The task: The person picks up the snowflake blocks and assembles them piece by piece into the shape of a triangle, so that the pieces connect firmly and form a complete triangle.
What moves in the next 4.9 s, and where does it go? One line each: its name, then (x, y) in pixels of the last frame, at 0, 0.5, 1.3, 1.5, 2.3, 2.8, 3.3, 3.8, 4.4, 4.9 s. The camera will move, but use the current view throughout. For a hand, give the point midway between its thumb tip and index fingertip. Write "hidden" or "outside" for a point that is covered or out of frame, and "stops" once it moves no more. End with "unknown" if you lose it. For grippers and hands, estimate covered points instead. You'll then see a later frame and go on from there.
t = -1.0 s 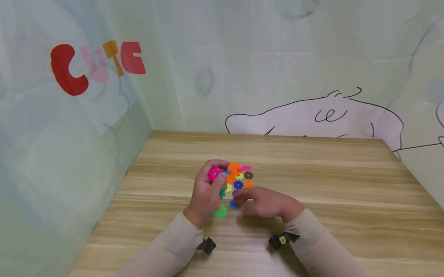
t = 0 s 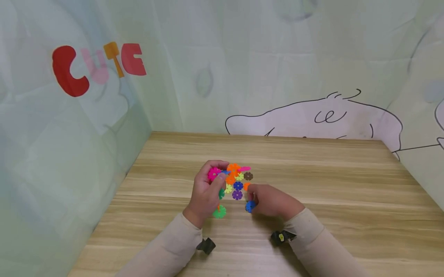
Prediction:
light blue snowflake block: (250, 206) (254, 173) (257, 168) (257, 169) (254, 168) (255, 170) (256, 170) (253, 168) stops
orange snowflake block: (246, 186) (246, 186) (246, 186) (246, 186) (246, 186) (246, 186) (255, 195) (257, 193) (265, 167) (265, 167)
right hand: (241, 205) (244, 172) (247, 166) (247, 168) (246, 168) (240, 186) (247, 195) (246, 192) (253, 168) (253, 168)

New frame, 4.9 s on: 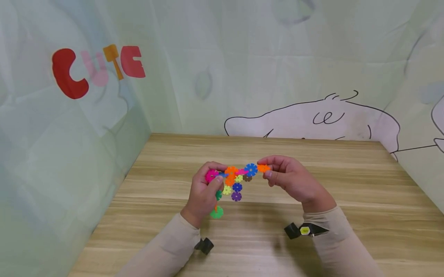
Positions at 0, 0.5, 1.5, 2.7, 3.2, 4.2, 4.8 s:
right hand: (252, 169) (252, 172) (250, 172) (248, 171) (247, 165) (242, 170) (239, 173)

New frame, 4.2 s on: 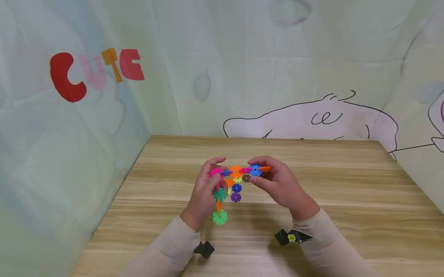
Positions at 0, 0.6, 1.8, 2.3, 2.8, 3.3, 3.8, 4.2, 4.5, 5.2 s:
multicolored snowflake block chain: (226, 173) (224, 174) (217, 187) (219, 195) (222, 201) (223, 201) (223, 201) (224, 206) (226, 208) (233, 214)
light blue snowflake block: (255, 170) hidden (245, 179) (247, 199) (251, 209) (250, 208) (250, 209) (251, 216) (252, 219) (254, 219)
orange snowflake block: (266, 168) (260, 171) (255, 180) (257, 203) (260, 214) (260, 213) (260, 213) (260, 222) (259, 225) (261, 222)
purple snowflake block: (236, 198) (236, 198) (236, 198) (237, 197) (238, 197) (247, 202) (247, 197) (243, 173) (241, 172) (242, 176)
left hand: (214, 165) (208, 173) (193, 159) (205, 159) (212, 163) (211, 163) (212, 164) (217, 169) (221, 173) (232, 182)
right hand: (241, 170) (237, 173) (229, 182) (235, 178) (234, 201) (243, 201) (238, 196) (234, 173) (233, 173) (232, 179)

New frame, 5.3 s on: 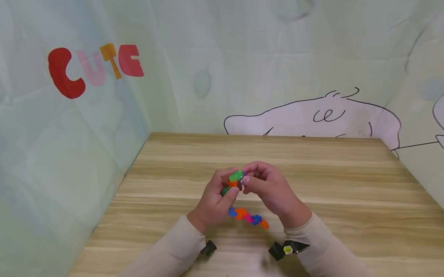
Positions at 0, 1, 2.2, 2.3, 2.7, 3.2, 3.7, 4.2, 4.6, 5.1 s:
multicolored snowflake block chain: (233, 212) (229, 210) (222, 199) (221, 198) (222, 199) (223, 199) (222, 199) (224, 205) stops
light blue snowflake block: (256, 220) (255, 222) (248, 205) (248, 203) (249, 204) (249, 204) (249, 205) (252, 215) stops
orange snowflake block: (264, 225) (264, 227) (258, 208) (258, 206) (259, 207) (259, 208) (259, 208) (262, 220) stops
purple snowflake block: (243, 176) (242, 176) (227, 163) (227, 163) (227, 163) (227, 164) (228, 164) (233, 170) stops
brown snowflake block: (247, 175) (247, 175) (247, 175) (246, 175) (251, 183) (254, 193) (252, 187) (246, 169) stops
left hand: (230, 178) (224, 175) (210, 163) (209, 163) (209, 163) (210, 164) (210, 164) (214, 168) (216, 170) (217, 170)
right hand: (233, 176) (232, 173) (241, 179) (240, 180) (246, 186) (247, 194) (245, 186) (240, 169) stops

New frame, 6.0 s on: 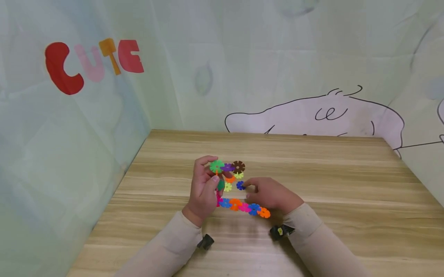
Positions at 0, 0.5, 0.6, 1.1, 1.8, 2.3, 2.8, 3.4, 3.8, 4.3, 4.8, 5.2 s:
light blue snowflake block: (255, 209) (256, 205) (255, 205) (252, 195) (255, 204) (256, 207) (255, 209) (255, 208) (255, 208) (256, 208) (255, 206) (254, 203)
orange snowflake block: (264, 213) (266, 208) (265, 206) (262, 194) (266, 204) (267, 209) (265, 210) (265, 209) (265, 210) (266, 209) (265, 207) (264, 203)
dark blue snowflake block: (241, 185) (250, 194) (251, 194) (251, 186) (249, 169) (249, 171) (248, 172) (247, 172) (247, 172) (247, 171) (246, 170) (244, 168)
pale yellow snowflake block: (228, 187) (228, 187) (228, 187) (228, 187) (228, 187) (228, 187) (228, 187) (228, 187) (228, 187) (236, 187) (253, 190) (253, 193)
left hand: (209, 168) (206, 170) (205, 170) (208, 163) (218, 166) (221, 170) (223, 173) (220, 169) (219, 168) (219, 168) (218, 167) (216, 166)
right hand: (236, 191) (242, 194) (243, 194) (242, 185) (239, 169) (238, 173) (237, 174) (239, 165) (227, 174) (233, 179) (243, 184) (249, 192)

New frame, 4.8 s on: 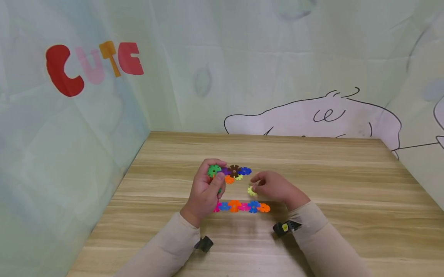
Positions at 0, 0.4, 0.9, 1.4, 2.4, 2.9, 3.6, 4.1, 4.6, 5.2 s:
orange snowflake block: (264, 208) (264, 204) (262, 201) (262, 201) (264, 207) (263, 203) (263, 203) (263, 203) (263, 203) (260, 199)
brown snowflake block: (234, 171) (232, 169) (229, 166) (230, 167) (233, 170) (231, 168) (230, 168) (231, 168) (230, 168) (227, 166)
dark blue snowflake block: (245, 171) (243, 168) (240, 166) (240, 167) (243, 169) (241, 167) (240, 168) (240, 168) (240, 168) (237, 165)
pale yellow snowflake block: (252, 191) (252, 194) (254, 182) (256, 163) (253, 166) (250, 165) (250, 165) (250, 165) (250, 165) (246, 163)
pale yellow snowflake block: (239, 178) (239, 178) (239, 178) (239, 178) (239, 178) (239, 178) (237, 176) (250, 185) (255, 191) (258, 166)
left hand: (217, 168) (215, 167) (212, 165) (213, 165) (218, 169) (214, 166) (213, 166) (213, 166) (213, 166) (209, 162)
right hand: (243, 185) (248, 193) (247, 181) (248, 162) (245, 166) (248, 158) (235, 175) (243, 182) (249, 192) (247, 167)

